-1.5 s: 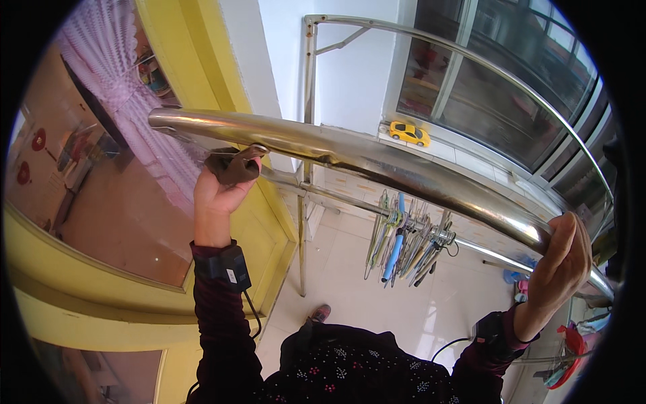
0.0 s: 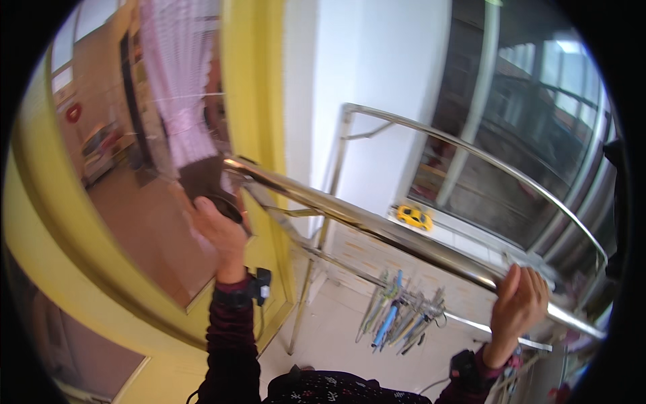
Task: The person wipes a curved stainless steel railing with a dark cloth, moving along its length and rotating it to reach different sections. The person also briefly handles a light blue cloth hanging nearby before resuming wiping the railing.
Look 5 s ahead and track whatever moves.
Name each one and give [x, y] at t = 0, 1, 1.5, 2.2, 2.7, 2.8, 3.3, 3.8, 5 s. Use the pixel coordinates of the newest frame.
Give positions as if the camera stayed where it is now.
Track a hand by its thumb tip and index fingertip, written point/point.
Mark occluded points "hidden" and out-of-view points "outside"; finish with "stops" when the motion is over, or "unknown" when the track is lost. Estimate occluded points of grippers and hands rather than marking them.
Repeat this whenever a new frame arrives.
dark brown wiping cloth: [209, 185] [548, 297] [577, 316] [460, 259] [527, 288] [546, 296] [594, 321] hidden [475, 301]
left hand: [204, 198]/[202, 182] [548, 310]/[550, 283] [568, 337]/[590, 309] [449, 259]/[475, 223] [515, 298]/[542, 271] [533, 307]/[559, 282] [586, 332]/[598, 318] unknown
right hand: [516, 263]/[511, 287] [486, 368]/[504, 356] [458, 390]/[463, 389] outside outside outside outside outside outside

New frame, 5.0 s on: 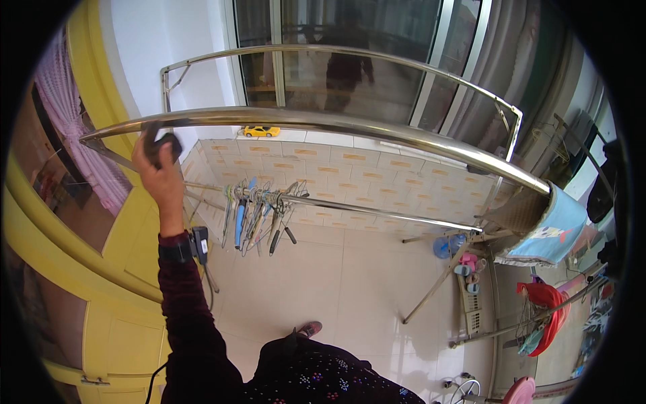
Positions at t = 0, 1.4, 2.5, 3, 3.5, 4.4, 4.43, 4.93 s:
dark brown wiping cloth: [161, 147] [328, 213] [371, 216] hidden hidden [369, 217] [363, 219] [306, 208]
left hand: [168, 147]/[151, 137] [328, 216]/[326, 206] [367, 226]/[371, 208] [378, 223]/[379, 212] [461, 236]/[464, 228] [362, 223]/[367, 209] [358, 223]/[363, 208] [304, 217]/[306, 200]
right hand: [389, 357]/[388, 361] [389, 375]/[385, 377] outside outside [415, 395]/[409, 397] outside outside [395, 394]/[392, 399]

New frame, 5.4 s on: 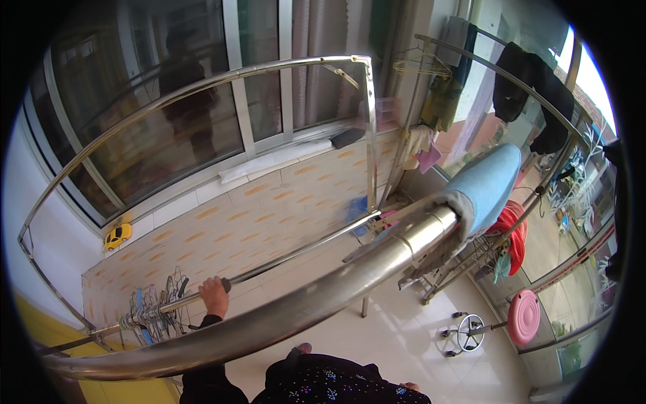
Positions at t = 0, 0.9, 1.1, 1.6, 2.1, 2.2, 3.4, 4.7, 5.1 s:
dark brown wiping cloth: [224, 286] hidden hidden [255, 273] [206, 291] [220, 306] [191, 377] [241, 273] [222, 285]
left hand: [223, 290]/[218, 283] [347, 227]/[344, 221] [337, 235]/[334, 226] [255, 284]/[249, 269] [209, 298]/[201, 287] [222, 304]/[219, 295] [188, 382]/[189, 375] [154, 395]/[159, 395] outside
right hand: [401, 382]/[400, 386] outside outside [396, 387]/[393, 391] [394, 373]/[395, 377] [395, 354]/[394, 359] [192, 372]/[196, 369] [245, 281]/[239, 272] [234, 287]/[219, 276]

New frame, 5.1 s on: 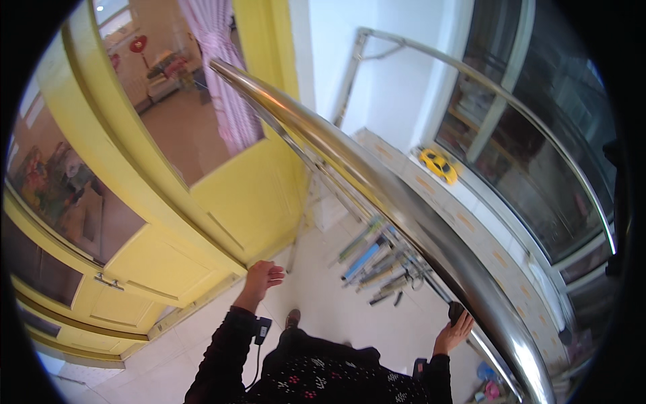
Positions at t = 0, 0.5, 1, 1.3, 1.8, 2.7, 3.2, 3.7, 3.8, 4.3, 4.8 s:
dark brown wiping cloth: [455, 312] [448, 281] [424, 258] [408, 244] [382, 221] [427, 278] [449, 302] [425, 272] [414, 258] hidden hidden
bunch of clothes hangers: [381, 263] [381, 263] [381, 263] [389, 253] [405, 234] [423, 280] [439, 306] [436, 266] stops
left hand: [270, 262]/[273, 265] [205, 95]/[203, 96] [235, 36]/[235, 54] [227, 48]/[245, 40] [227, 40]/[237, 45] [225, 45]/[233, 49] [234, 40]/[229, 57] [226, 40]/[220, 58] [226, 40]/[223, 55] [236, 43]/[234, 59] [233, 48]/[236, 56]
right hand: [454, 322]/[466, 310] [439, 291]/[453, 280] [367, 214]/[373, 201] [363, 223]/[366, 205] [386, 240]/[386, 220] [429, 295]/[435, 273] [448, 318]/[458, 299] [417, 280]/[434, 267] [407, 267]/[421, 253] [342, 194]/[349, 180] [347, 200]/[352, 184]

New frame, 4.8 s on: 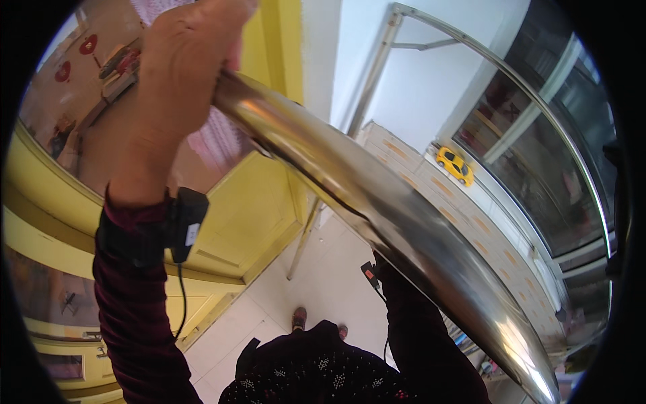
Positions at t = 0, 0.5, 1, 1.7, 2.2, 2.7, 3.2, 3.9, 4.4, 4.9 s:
dark brown wiping cloth: hidden hidden [455, 288] [430, 265] [409, 246] [461, 296] hidden hidden hidden hidden
left hand: [230, 22]/[234, 40] [217, 3]/[214, 36] [199, 9]/[223, 16] [228, 17]/[220, 52] [209, 6]/[207, 38] [221, 8]/[211, 42] [225, 5]/[215, 46] [239, 39]/[266, 16] [227, 6]/[219, 42] [215, 5]/[214, 35]
right hand: [365, 215]/[371, 197] [428, 275]/[439, 259] [449, 297]/[460, 286] [367, 225]/[383, 217] [407, 258]/[419, 241] [457, 304]/[469, 290] [439, 286]/[449, 272] [354, 194]/[357, 184] [392, 232]/[394, 218] [445, 290]/[455, 275]

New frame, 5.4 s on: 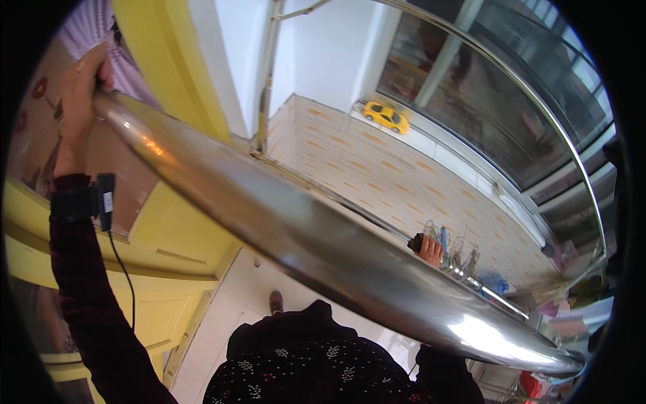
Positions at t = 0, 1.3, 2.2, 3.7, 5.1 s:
dark brown wiping cloth: [417, 242] hidden hidden hidden [389, 225]
left hand: [102, 48]/[102, 75] [111, 66]/[121, 44] [104, 47]/[102, 76] [108, 50]/[107, 76] [98, 52]/[99, 80]
right hand: [416, 251]/[424, 235] [296, 175]/[299, 163] [410, 250]/[418, 234] [294, 170]/[296, 165] [396, 231]/[398, 221]

